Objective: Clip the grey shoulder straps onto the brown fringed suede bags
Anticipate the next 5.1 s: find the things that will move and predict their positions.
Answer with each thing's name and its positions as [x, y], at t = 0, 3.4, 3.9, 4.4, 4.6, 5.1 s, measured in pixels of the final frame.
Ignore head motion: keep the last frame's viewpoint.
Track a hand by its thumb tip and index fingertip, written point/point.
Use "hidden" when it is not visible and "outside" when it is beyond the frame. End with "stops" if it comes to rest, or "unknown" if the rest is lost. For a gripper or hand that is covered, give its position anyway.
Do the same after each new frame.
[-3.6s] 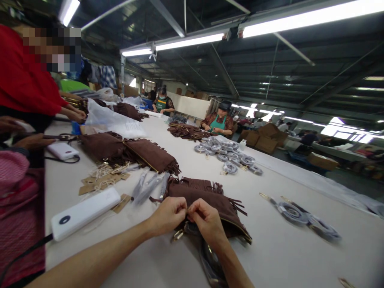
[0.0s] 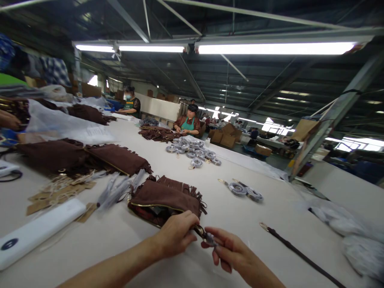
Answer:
brown fringed suede bag: [165, 200] [121, 158] stops
coiled grey shoulder strap: [237, 189] [237, 189] [238, 189] [207, 199] stops
coiled grey shoulder strap: [254, 195] [254, 195] [256, 194] [221, 199] stops
left hand: [196, 241]/[200, 233] [222, 284]/[228, 263] unknown
right hand: [211, 248]/[201, 228] [258, 229]/[253, 230] [237, 185]/[239, 185] [220, 208]/[213, 202] [226, 219]/[220, 219] [265, 261]/[263, 269]

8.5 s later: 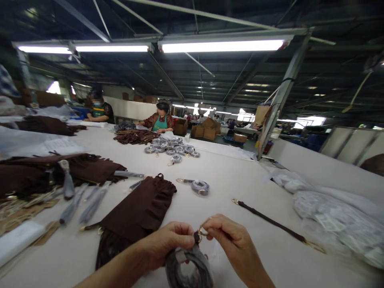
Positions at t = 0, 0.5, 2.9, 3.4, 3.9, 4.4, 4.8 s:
brown fringed suede bag: [137, 216] [137, 216] [141, 217] [121, 196] [124, 215] stops
coiled grey shoulder strap: [188, 268] [182, 226] hidden hidden [224, 258] [191, 258] [187, 254]
left hand: [197, 248]/[196, 244] [187, 224]/[186, 228] [133, 207]/[132, 203] [135, 188]/[141, 189] [157, 245]/[152, 236] [134, 239]/[136, 242] [111, 238]/[114, 229]
right hand: [208, 229]/[205, 238] [205, 229]/[206, 229] unknown

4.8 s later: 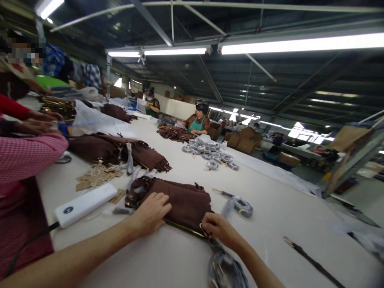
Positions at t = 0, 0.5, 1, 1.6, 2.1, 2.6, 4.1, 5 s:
brown fringed suede bag: [177, 204] [183, 208] [182, 213] [178, 207] [177, 205] [180, 207] [179, 209] [180, 203]
coiled grey shoulder strap: [227, 270] [212, 271] [219, 282] [229, 287] outside outside [217, 285] [224, 272]
left hand: [162, 219]/[164, 213] [181, 202]/[177, 208] [182, 194]/[180, 201] [195, 226]/[207, 220] [194, 219]/[201, 215] unknown
right hand: [206, 227]/[208, 232] [198, 245]/[191, 216] [199, 257]/[191, 232] [204, 248]/[202, 222] [208, 244]/[204, 221] [207, 233]/[206, 220] [205, 227]/[204, 220] [218, 227]/[215, 228]

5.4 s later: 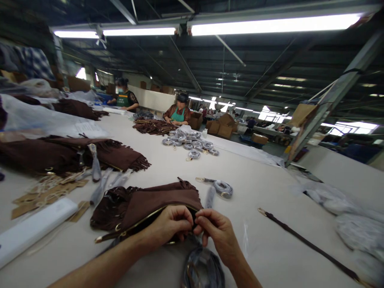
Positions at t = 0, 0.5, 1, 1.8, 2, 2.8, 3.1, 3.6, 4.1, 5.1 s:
left hand: [193, 226]/[191, 226] [194, 222]/[188, 217] [193, 224]/[187, 218] [192, 224]/[187, 218] [192, 224]/[187, 218] [188, 225]/[185, 221] [192, 225]/[187, 220] [185, 223]/[188, 222] [183, 225]/[187, 225] [184, 224]/[184, 227]
right hand: [198, 218]/[196, 217] [199, 217]/[197, 219] [196, 220]/[195, 225] [195, 219]/[194, 224] [195, 219]/[193, 224] [195, 225]/[192, 236] [195, 224]/[194, 233] [195, 223]/[193, 233] stops

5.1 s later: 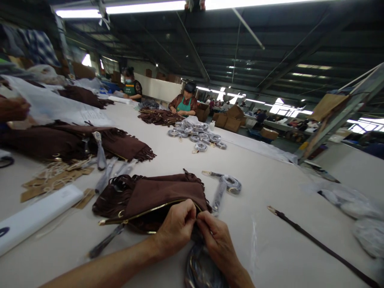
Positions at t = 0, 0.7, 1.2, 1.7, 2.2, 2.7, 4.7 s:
brown fringed suede bag: [159, 198] [159, 196] [159, 196] [160, 197] [160, 196] [164, 208] [151, 197]
coiled grey shoulder strap: [204, 268] [205, 264] [206, 264] [205, 265] [204, 265] [186, 264] hidden
left hand: [190, 218]/[190, 222] [195, 215]/[196, 223] [195, 213]/[193, 222] [194, 214]/[193, 222] [175, 227]/[186, 216] [154, 205]/[154, 213] [156, 212]/[161, 202]
right hand: [199, 219]/[198, 230] [201, 217]/[200, 225] [202, 217]/[199, 223] [202, 218]/[198, 226] [204, 257]/[204, 255] [182, 270]/[178, 259] unknown

